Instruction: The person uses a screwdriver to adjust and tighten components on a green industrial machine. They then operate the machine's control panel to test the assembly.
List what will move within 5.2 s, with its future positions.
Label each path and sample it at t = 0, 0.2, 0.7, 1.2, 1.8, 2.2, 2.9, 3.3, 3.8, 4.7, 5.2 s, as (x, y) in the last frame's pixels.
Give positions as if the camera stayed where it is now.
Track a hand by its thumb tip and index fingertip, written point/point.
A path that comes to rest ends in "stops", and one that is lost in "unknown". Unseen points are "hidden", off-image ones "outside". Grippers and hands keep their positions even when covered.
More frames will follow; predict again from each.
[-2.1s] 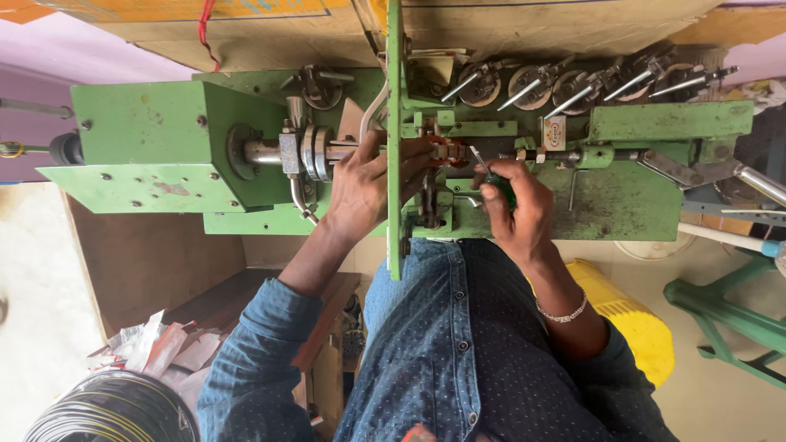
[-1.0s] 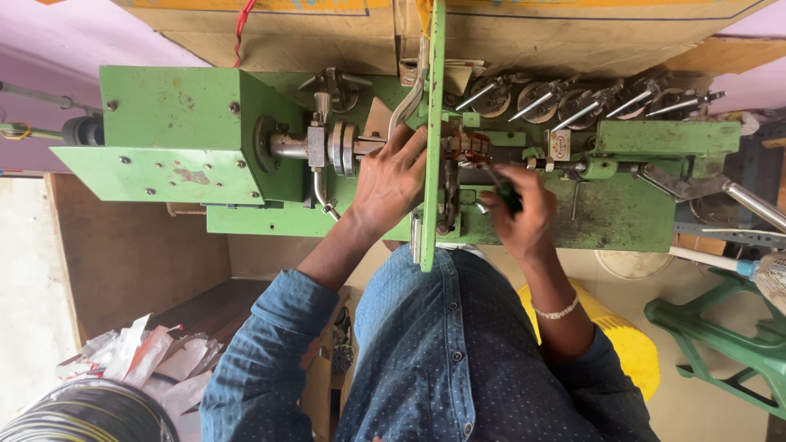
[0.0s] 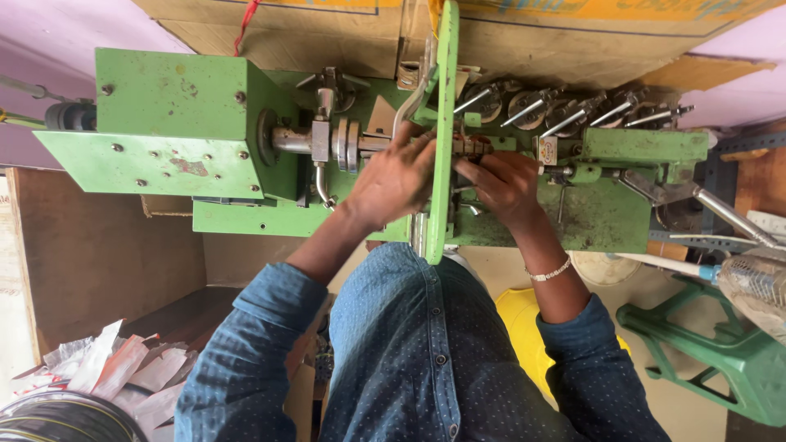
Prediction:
green-handled screwdriver: hidden hidden hidden (525, 198) (556, 193) (529, 171) (508, 158) (503, 165) (502, 135) (493, 121) (499, 125)
copper-wound motor stator: (469, 146) (464, 146) (462, 147) (447, 155) (447, 155) (441, 161) (438, 153) (448, 151) (452, 148) (448, 129) (447, 134)
left hand: (415, 165)/(440, 134) (429, 152)/(430, 119) (434, 159)/(451, 125) (391, 152)/(396, 109) (481, 238)/(476, 224) (461, 207)/(448, 198) (466, 176)/(453, 185) (464, 187)/(455, 183) (470, 201)/(464, 188) (478, 166)/(467, 168) (484, 171)/(468, 176)
right hand: (467, 156)/(454, 158) (466, 158)/(450, 157) (466, 163)/(461, 163) (509, 207)/(520, 183) (559, 183)/(549, 172) (519, 182)/(514, 147) (506, 167)/(495, 149) (514, 167)/(500, 156) (492, 152)/(490, 133) (481, 141)/(480, 131) (483, 142)/(482, 131)

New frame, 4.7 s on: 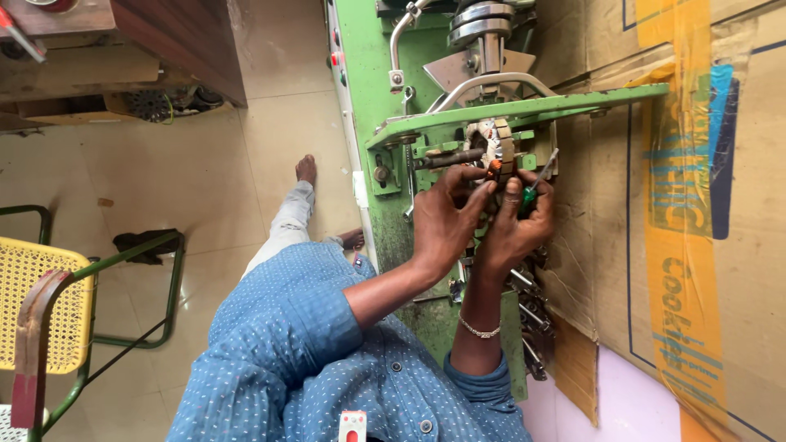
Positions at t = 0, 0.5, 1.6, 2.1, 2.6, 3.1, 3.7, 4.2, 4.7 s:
green-handled screwdriver: (536, 185) (531, 192) (531, 193) (537, 204) (466, 202) (462, 205) (463, 203) (465, 194) (460, 190)
copper-wound motor stator: (494, 150) (489, 149) (491, 148) (489, 148) (486, 131) (475, 127) (482, 126) (479, 119) (480, 126)
left hand: (489, 184)/(480, 174) (491, 190)/(478, 175) (498, 192)/(488, 181) (454, 165)/(462, 146) (442, 150)/(468, 104) (439, 143)/(471, 92) (436, 151)/(472, 100) (440, 139)/(472, 89) (440, 159)/(473, 113)
right hand: (514, 180)/(519, 177) (511, 182)/(518, 179) (513, 181)/(519, 179) (534, 207)/(534, 188) (461, 203)/(478, 191) (453, 208)/(476, 189) (455, 203)/(476, 191) (458, 201)/(480, 181) (453, 187)/(474, 170)

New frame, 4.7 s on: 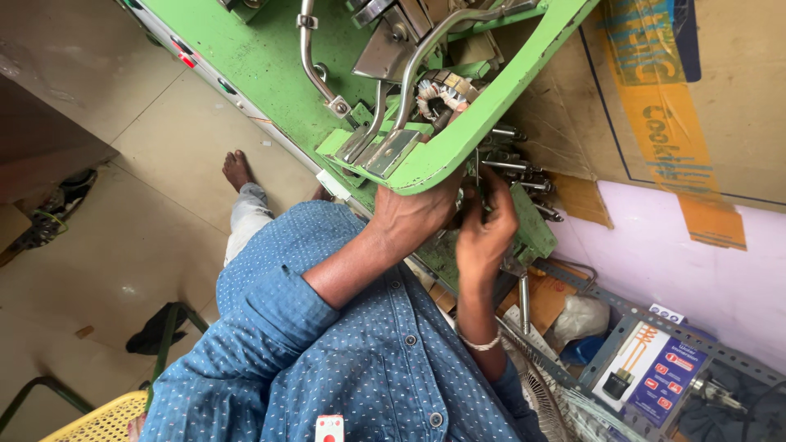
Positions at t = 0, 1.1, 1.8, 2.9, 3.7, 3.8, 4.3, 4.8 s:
green-handled screwdriver: (480, 187) (485, 172) (481, 159) hidden (555, 239) (559, 234) (549, 215) (527, 208)
copper-wound motor stator: (448, 103) (448, 103) (450, 99) (447, 104) (497, 129) (500, 128) (493, 125) (496, 134)
left hand: (453, 179)/(461, 128) (433, 177)/(455, 114) (439, 172)/(451, 128) (425, 181)/(448, 138) (453, 164)/(491, 118) (457, 156)/(491, 110) (448, 142)/(485, 86) (459, 153)/(486, 110)
right hand: (473, 188)/(480, 163) (484, 177)/(482, 154) (482, 174)/(486, 142) (449, 233)/(445, 207) (559, 247)/(557, 221) (560, 243)/(558, 216) (555, 223)/(544, 198) (531, 212)/(520, 188)

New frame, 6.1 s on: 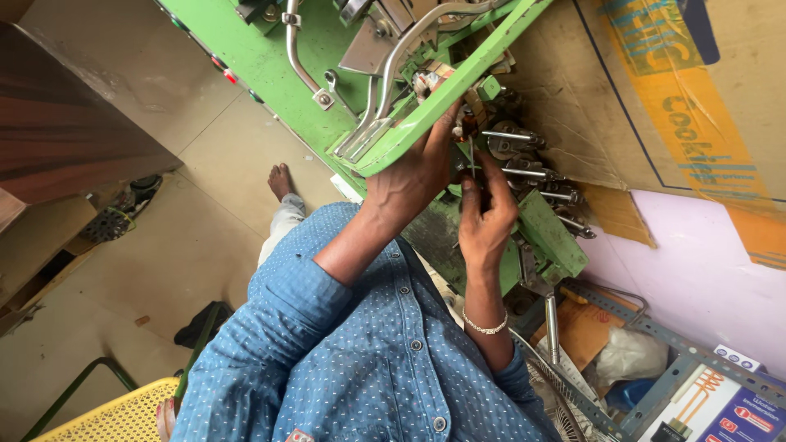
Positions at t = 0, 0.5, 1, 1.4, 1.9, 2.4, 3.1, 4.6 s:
green-handled screwdriver: (476, 174) (487, 175) (493, 169) (480, 163) (498, 154) (486, 151) (458, 156) (515, 154)
copper-wound motor stator: (445, 97) (446, 97) (438, 91) (438, 89) (429, 78) (427, 80) (438, 88) (439, 85)
left hand: (439, 138)/(453, 86) (434, 139)/(454, 89) (438, 135)/(460, 93) (440, 133)/(459, 87) (427, 124)/(453, 80) (432, 127)/(452, 73) (428, 116)/(458, 93) (431, 126)/(450, 87)
right hand: (470, 179)/(481, 150) (473, 179)/(490, 149) (481, 168)/(487, 137) (472, 174)/(476, 136) (492, 154)/(486, 127) (476, 152)/(481, 141) (442, 179)/(474, 137) (485, 136)/(489, 130)

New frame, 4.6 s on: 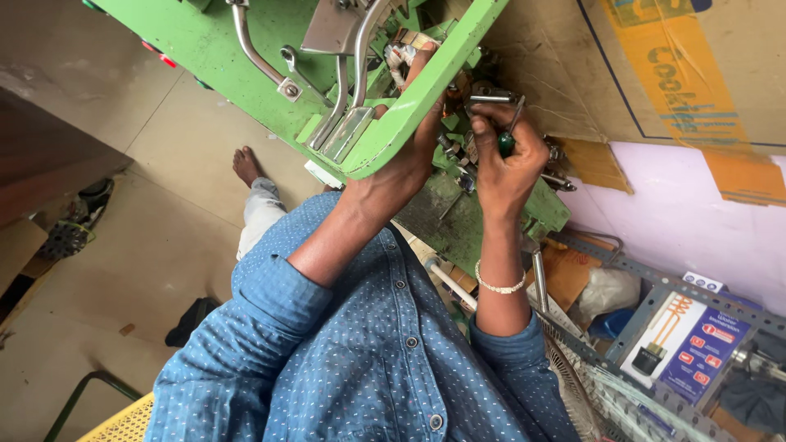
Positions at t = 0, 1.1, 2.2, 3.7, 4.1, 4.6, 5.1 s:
green-handled screwdriver: (510, 133) (493, 137) (482, 149) (487, 139) (479, 143) (480, 140) (492, 138)
copper-wound motor stator: (422, 68) (414, 83) (454, 93) (456, 95) (458, 93) (464, 96) (467, 96)
left hand: (417, 113)/(436, 70) (415, 127)/(424, 66) (449, 121)/(446, 77) (451, 120)/(444, 78) (455, 125)/(446, 81) (461, 124)/(451, 77) (455, 112)/(446, 74)
right hand: (476, 117)/(480, 109) (468, 126)/(477, 113) (477, 148)/(482, 134) (494, 142)/(493, 135) (483, 143)/(484, 131) (486, 148)/(491, 130) (476, 134)/(488, 116)

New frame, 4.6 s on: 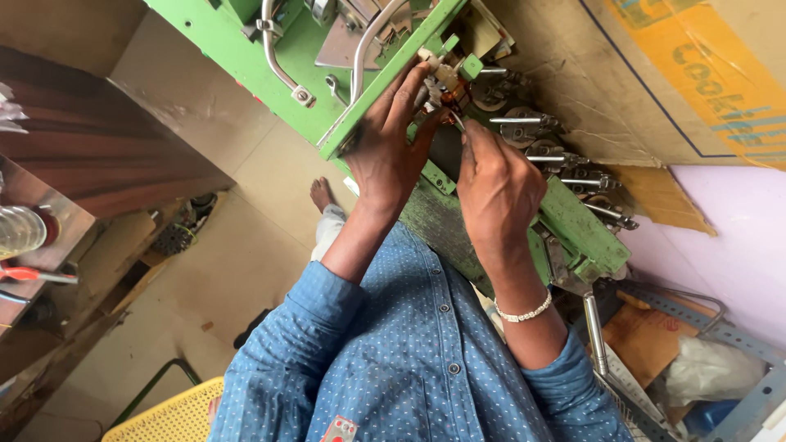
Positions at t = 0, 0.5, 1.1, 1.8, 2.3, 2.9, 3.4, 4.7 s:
green-handled screwdriver: (464, 130) (479, 130) (457, 114) (555, 109) (512, 66) (501, 52) (500, 48) (504, 57)
left hand: (443, 113)/(423, 63) (436, 101)/(420, 62) (425, 100)/(422, 78) (438, 117)/(427, 105) (444, 128)/(434, 114) (456, 91)/(434, 87) (449, 89)/(434, 88) (459, 85)/(445, 76)
right hand: (471, 138)/(474, 120) (463, 126)/(474, 107) (452, 109)/(461, 105) (523, 104)/(512, 94) (473, 67)/(474, 59) (462, 57)/(465, 59) (465, 55)/(468, 60) (469, 61)/(467, 61)

